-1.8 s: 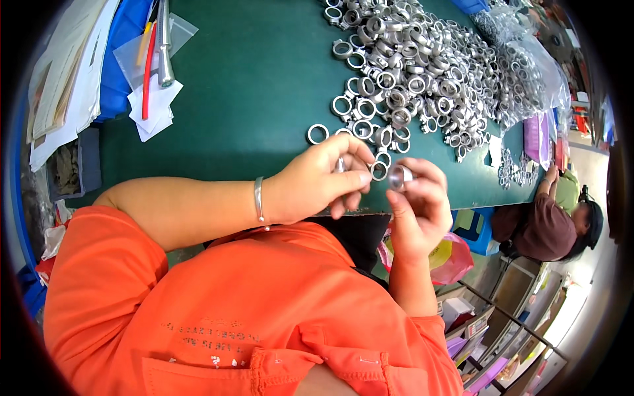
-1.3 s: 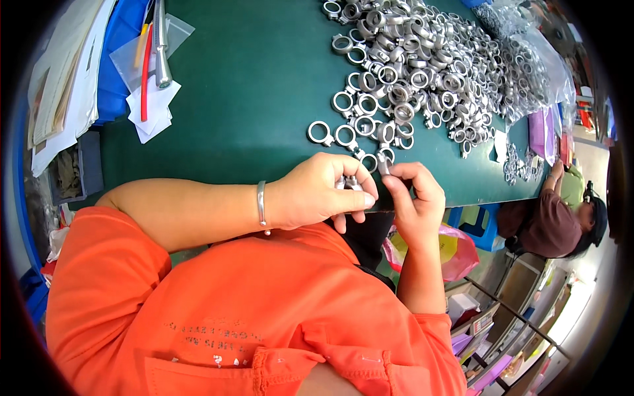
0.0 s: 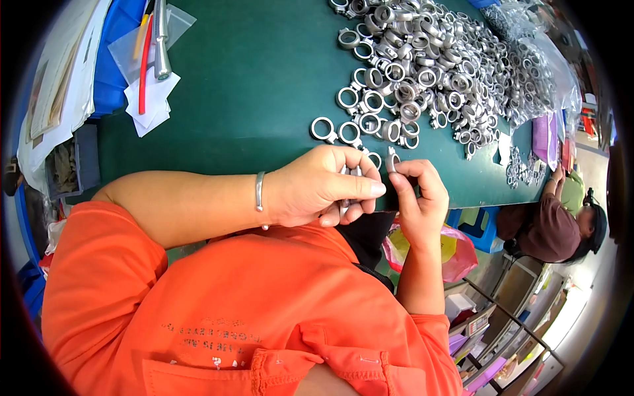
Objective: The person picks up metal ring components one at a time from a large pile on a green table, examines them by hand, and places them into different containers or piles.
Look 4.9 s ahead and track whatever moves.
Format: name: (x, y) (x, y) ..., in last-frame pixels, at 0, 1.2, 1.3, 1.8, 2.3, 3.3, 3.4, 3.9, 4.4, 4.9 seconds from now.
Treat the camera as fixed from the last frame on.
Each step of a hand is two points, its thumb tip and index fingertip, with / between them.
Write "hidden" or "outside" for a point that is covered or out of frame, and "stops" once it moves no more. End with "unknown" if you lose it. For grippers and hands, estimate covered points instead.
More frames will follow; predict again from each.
handful of metal rings: (349, 186) (329, 130) (329, 141) (333, 158) (336, 181) (342, 168) (343, 168) (342, 173) (343, 172) (345, 163)
silver metal ring: (393, 161) (418, 171) (421, 172) (426, 172) (419, 172) (390, 171) (390, 177) (389, 182) hidden hidden
silver metal ring: (391, 132) (391, 132) (391, 132) (391, 132) (391, 132) (391, 132) (391, 132) (391, 132) (393, 132) (391, 171)
left hand: (380, 185)/(374, 188) (333, 85)/(381, 103) (335, 90)/(385, 114) (356, 130)/(371, 134) (372, 181)/(368, 184) (377, 184)/(376, 184) (377, 181)/(378, 179) (367, 187)/(377, 175) (374, 169)/(377, 176) (376, 175)/(377, 176)
right hand: (394, 176)/(398, 172) (434, 183)/(432, 157) (438, 181)/(433, 156) (441, 178)/(433, 155) (434, 168)/(416, 164) (384, 187)/(392, 181) (381, 189)/(391, 184) (391, 196)/(405, 171) (399, 152)/(407, 140) (390, 178)/(389, 176)

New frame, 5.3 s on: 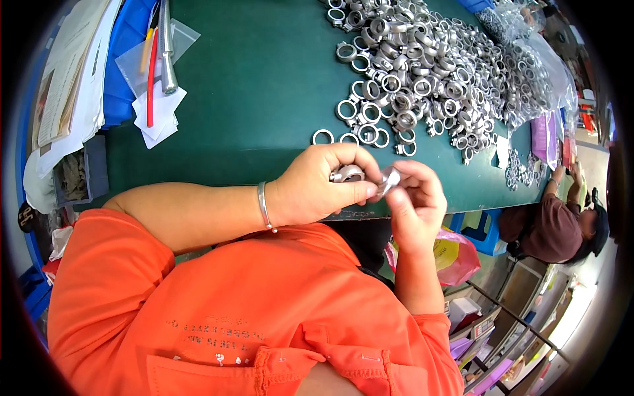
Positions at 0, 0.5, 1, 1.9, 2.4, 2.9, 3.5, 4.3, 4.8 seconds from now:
handful of metal rings: (347, 175) (347, 179) (345, 153) (350, 166) (323, 142) (358, 132) (424, 256) hidden hidden
silver metal ring: (406, 121) (405, 120) (389, 171) (388, 173) hidden hidden hidden hidden hidden
silver metal ring: hidden hidden (407, 144) (407, 144) (407, 144) (407, 144) (407, 144) (401, 173) (407, 174)
left hand: (370, 187)/(376, 180) (372, 177)/(376, 182) (377, 162)/(378, 169) (371, 185)/(380, 174) (350, 118)/(362, 114) (404, 138)/(418, 108) (269, 126)/(277, 73) (385, 180)/(388, 174) (383, 171)/(389, 159)
right hand: (390, 189)/(398, 168) (410, 127)/(417, 118) (379, 187)/(392, 178) (393, 181)/(412, 156) (363, 124)/(360, 115) (407, 112)/(386, 89) (446, 261)/(445, 257) (399, 188)/(400, 183) (397, 187)/(414, 171)

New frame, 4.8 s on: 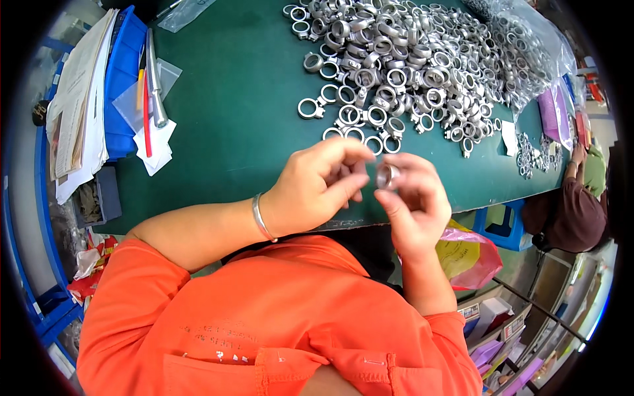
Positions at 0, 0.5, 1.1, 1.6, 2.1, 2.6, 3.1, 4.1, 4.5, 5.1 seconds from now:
silver metal ring: (386, 176) (340, 180) hidden hidden hidden hidden hidden hidden hidden hidden
silver metal ring: (395, 127) (401, 136) (380, 169) hidden hidden hidden hidden hidden hidden hidden
silver metal ring: (391, 145) (391, 145) (391, 145) (390, 152) (382, 178) hidden hidden hidden hidden hidden
silver metal ring: (372, 146) (372, 146) (372, 146) (372, 146) (372, 146) (374, 145) (377, 171) hidden hidden hidden
silver metal ring: (376, 116) (376, 116) (376, 116) (376, 116) (376, 116) (376, 116) (376, 116) (380, 124) (372, 165) (388, 167)
handful of metal rings: hidden hidden (334, 177) (341, 177) (336, 180) (337, 204) (339, 174) (333, 184) (333, 168) (335, 171)
left hand: (363, 176)/(369, 163) (369, 183)/(367, 186) (362, 179)/(368, 174) (369, 182)/(365, 187) (365, 186)/(369, 180) (364, 172)/(362, 193) (370, 180)/(369, 177) (364, 178)/(362, 178) (366, 175)/(365, 167) (365, 175)/(370, 173)
right hand: (380, 192)/(394, 173) (398, 152)/(404, 141) (378, 181)/(386, 154) (396, 167)/(399, 158) (390, 174)/(387, 156) (382, 160)/(382, 150) (379, 181)/(377, 181) (383, 136)/(388, 126) (372, 179)/(379, 171) (392, 184)/(418, 165)

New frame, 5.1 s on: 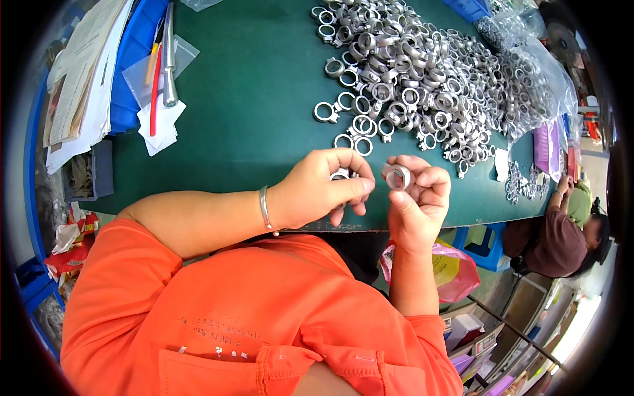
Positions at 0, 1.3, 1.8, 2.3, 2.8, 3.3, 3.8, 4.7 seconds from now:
silver metal ring: (385, 128) (390, 180) (385, 184) (379, 172) hidden hidden hidden hidden
handful of metal rings: (342, 175) (346, 182) (345, 183) (328, 159) (457, 252) hidden hidden hidden
silver metal ring: hidden hidden hidden hidden hidden hidden (417, 183) (356, 190)
left hand: (371, 182)/(374, 181) (371, 196)/(377, 188) (370, 198)/(374, 189) (366, 169)/(359, 149) (357, 164)/(367, 157) (348, 163)/(358, 159) (362, 194)/(369, 186) (366, 178)/(364, 196)
right hand: (395, 194)/(421, 180) (388, 179)/(391, 165) (396, 183)/(385, 164) (400, 176)/(386, 152) (474, 247)/(471, 235) (470, 212)/(480, 206) (419, 192)/(421, 186) (393, 172)/(394, 156)

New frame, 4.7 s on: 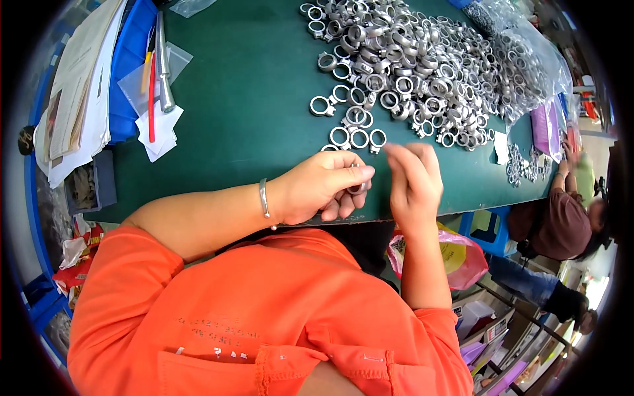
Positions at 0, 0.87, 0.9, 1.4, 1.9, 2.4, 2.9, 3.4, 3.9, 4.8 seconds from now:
silver metal ring: (357, 181) (334, 165) (334, 165) (332, 161) (329, 162) hidden hidden hidden hidden hidden
silver metal ring: (377, 139) (383, 174) (383, 174) (383, 168) (372, 180) hidden hidden hidden hidden hidden
silver metal ring: (359, 139) (359, 139) (359, 139) (359, 139) (359, 139) (367, 149) (380, 168) hidden hidden hidden
silver metal ring: (356, 116) (356, 116) (356, 116) (356, 116) (356, 116) (356, 116) (356, 116) (356, 116) (378, 143) (378, 168)
handful of metal rings: hidden hidden hidden hidden hidden (341, 171) (338, 170) (345, 187) (338, 160) (340, 170)
left hand: (365, 169)/(365, 187) (367, 170)/(373, 166) (367, 170)/(373, 166) (364, 164)/(369, 162) (361, 156)/(370, 164) (371, 182)/(363, 187) (367, 180)/(370, 171) (365, 148)/(368, 167) (373, 170)/(368, 167) (368, 177)/(367, 174)
right hand: (393, 161)/(392, 146) (394, 174)/(386, 165) (394, 174)/(385, 165) (382, 185)/(395, 171) (371, 192)/(392, 189) (372, 164)/(378, 158) (395, 169)/(391, 157) (383, 185)/(372, 177) (373, 159)/(380, 154) (405, 155)/(383, 168)

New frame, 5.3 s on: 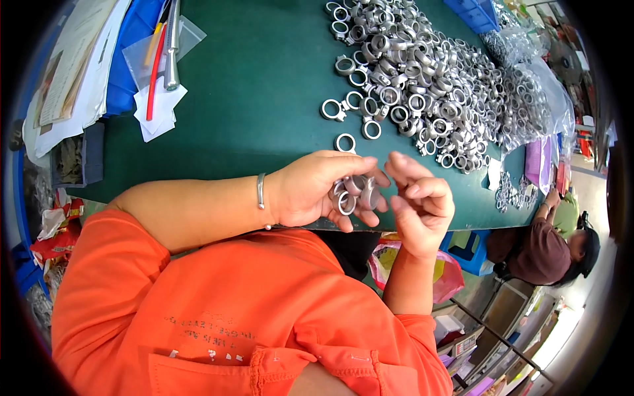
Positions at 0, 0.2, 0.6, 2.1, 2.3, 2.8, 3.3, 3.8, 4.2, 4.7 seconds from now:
silver metal ring: (371, 130) (371, 130) (386, 164) (382, 169) stops
silver metal ring: hidden hidden hidden (384, 116) (381, 115) (385, 161) (389, 164) (382, 172) (383, 180) (348, 199)
handful of metal rings: (348, 194) (352, 205) (346, 168) (337, 156) (334, 154) (341, 160) (343, 157) (339, 165) (344, 174) (342, 187)
left hand: (369, 165)/(378, 185) (375, 187)/(377, 198) (380, 178)/(378, 178) (361, 167)/(361, 165) (360, 164)/(359, 162) (370, 169)/(370, 159) (373, 172)/(374, 164) (370, 177)/(371, 180) (369, 186)/(371, 181) (369, 149)/(377, 178)
right hand: (396, 198)/(411, 195) (393, 157)/(392, 143) (384, 177)/(390, 174) (393, 147)/(401, 148) (381, 124)/(391, 122) (400, 167)/(407, 151) (379, 180)/(390, 174) (376, 183)/(376, 154) (400, 174)/(378, 160) (391, 173)/(396, 162)

